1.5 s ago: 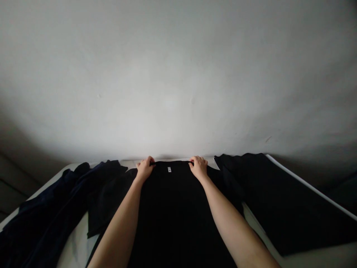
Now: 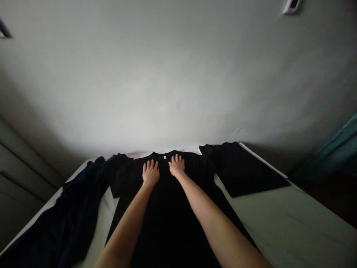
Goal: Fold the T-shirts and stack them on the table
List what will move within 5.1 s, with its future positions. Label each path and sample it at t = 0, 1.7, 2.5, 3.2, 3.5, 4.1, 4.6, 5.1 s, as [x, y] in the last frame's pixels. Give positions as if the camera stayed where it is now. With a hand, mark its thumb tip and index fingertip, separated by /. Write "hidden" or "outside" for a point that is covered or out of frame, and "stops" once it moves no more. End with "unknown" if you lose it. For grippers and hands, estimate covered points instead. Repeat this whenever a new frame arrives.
black T-shirt with white neck label: [168, 207] [169, 195] [169, 193] [170, 200] [171, 220] stops
left hand: [156, 170]/[155, 163] [149, 154]/[148, 154] [151, 152]/[149, 153] [155, 166]/[152, 159] [151, 172]/[150, 165] [142, 191]/[140, 180] [165, 194]/[165, 183] [133, 222]/[132, 203]
right hand: [171, 162]/[174, 157] [181, 152]/[179, 151] [182, 148]/[180, 150] [171, 166]/[173, 159] [173, 168]/[176, 162] [189, 180]/[191, 171] [167, 189]/[169, 180] [201, 197]/[204, 184]

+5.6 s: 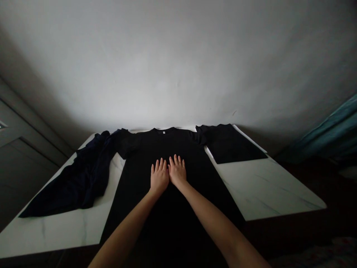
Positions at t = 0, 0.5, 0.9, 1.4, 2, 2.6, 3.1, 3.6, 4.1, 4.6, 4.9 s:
black T-shirt with white neck label: [166, 185] [166, 185] [166, 185] [166, 185] [166, 185] [167, 162] [168, 165] [168, 167] [171, 175] stops
left hand: [168, 171]/[169, 160] [122, 223]/[125, 201] [163, 158]/[164, 150] [143, 159]/[140, 152] [145, 138]/[142, 136] [145, 138]/[142, 133] [150, 138]/[148, 134] [149, 136]/[145, 133] [157, 136]/[151, 131] [152, 147]/[150, 141] [144, 154]/[141, 148]
right hand: [168, 166]/[169, 158] [210, 199]/[213, 181] [166, 158]/[164, 150] [184, 148]/[188, 142] [177, 139]/[180, 134] [150, 131]/[147, 131] [149, 130]/[148, 131] [152, 133]/[154, 128] [177, 133]/[180, 129] [156, 148]/[158, 141] [177, 148]/[178, 141]

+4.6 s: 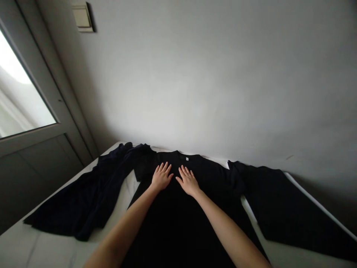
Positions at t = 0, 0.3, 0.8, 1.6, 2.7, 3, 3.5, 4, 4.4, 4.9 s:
black T-shirt with white neck label: [181, 208] [181, 208] [181, 208] [184, 205] [190, 224] [194, 223] [189, 213] stops
left hand: [172, 174]/[171, 165] [161, 182]/[160, 171] [163, 186]/[160, 175] [163, 190]/[167, 181] [141, 214]/[149, 202] [166, 219]/[172, 207] [173, 152]/[175, 150] [174, 150]/[172, 152] stops
right hand: [176, 176]/[179, 168] [201, 184]/[203, 175] [184, 177]/[183, 172] [140, 162]/[135, 162] [182, 157]/[178, 155] [189, 159]/[187, 158] [188, 165]/[194, 163] [185, 170]/[186, 162] [185, 169]/[181, 165] [187, 172]/[183, 167]

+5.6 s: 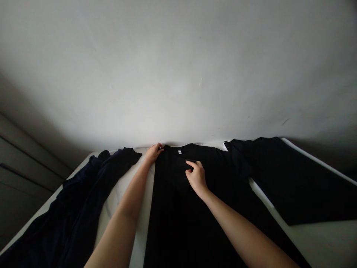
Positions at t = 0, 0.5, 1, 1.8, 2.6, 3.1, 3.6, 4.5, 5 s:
black T-shirt with white neck label: [195, 205] [195, 205] [196, 206] [195, 203] [196, 209] [195, 209] [199, 208] [204, 220] [210, 228]
left hand: [163, 150]/[163, 148] [161, 149]/[162, 146] [162, 161]/[163, 152] [159, 150]/[162, 149] [165, 161]/[168, 153] [166, 160]/[168, 152] [164, 160]/[167, 152] [169, 170]/[170, 165] outside/[172, 267]
right hand: [190, 170]/[185, 162] [180, 165]/[176, 156] [165, 159]/[166, 150] [164, 152]/[167, 150] [167, 166]/[168, 156] [175, 171]/[182, 158] [183, 165]/[188, 155] [178, 173]/[179, 162] [170, 177]/[168, 166]

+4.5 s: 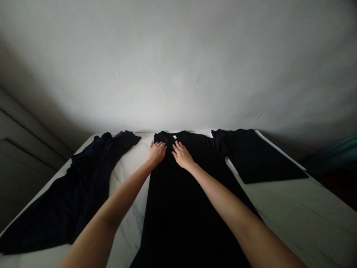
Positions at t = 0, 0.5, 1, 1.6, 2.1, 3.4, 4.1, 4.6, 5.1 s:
black T-shirt with white neck label: [190, 191] [194, 195] [192, 190] [193, 189] [192, 192] [189, 193] [189, 193] [189, 193] [195, 198]
left hand: [165, 148]/[166, 146] [168, 210]/[166, 207] [167, 212]/[168, 211] [166, 217]/[167, 212] [169, 220]/[169, 210] [166, 161]/[167, 153] [167, 167]/[165, 157] [176, 195]/[171, 178] [151, 259]/[153, 250]
right hand: [172, 151]/[173, 144] [165, 154]/[164, 147] [172, 145]/[170, 144] [187, 136]/[186, 135] [275, 140]/[288, 134] [197, 143]/[201, 136] [207, 163]/[212, 155] [161, 166]/[158, 157] [176, 157]/[174, 152]

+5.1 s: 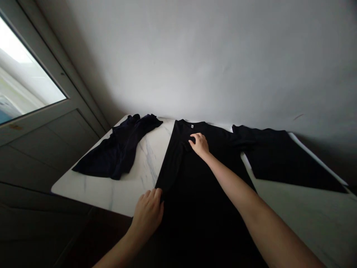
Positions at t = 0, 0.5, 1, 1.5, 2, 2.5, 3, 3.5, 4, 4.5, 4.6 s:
black T-shirt with white neck label: [202, 179] [204, 183] [204, 188] [201, 183] [200, 180] [199, 181] [199, 182] [199, 182] [199, 182] [206, 177] [205, 174]
left hand: [160, 202]/[162, 198] [156, 208]/[162, 205] [156, 265]/[163, 262] [179, 155]/[181, 146] [177, 153]/[179, 146] [175, 154]/[179, 146] [179, 154]/[183, 145] [186, 159]/[190, 149] [174, 151]/[177, 145] [241, 144]/[237, 140] [248, 148]/[244, 139]
right hand: [191, 141]/[190, 137] [167, 197]/[164, 197] [173, 212]/[167, 213] [169, 234]/[167, 231] [177, 154]/[182, 157] [172, 166]/[176, 155] [160, 213]/[157, 186] [168, 223]/[157, 209] [182, 178]/[183, 162] [250, 187]/[250, 180] [251, 191]/[253, 185]

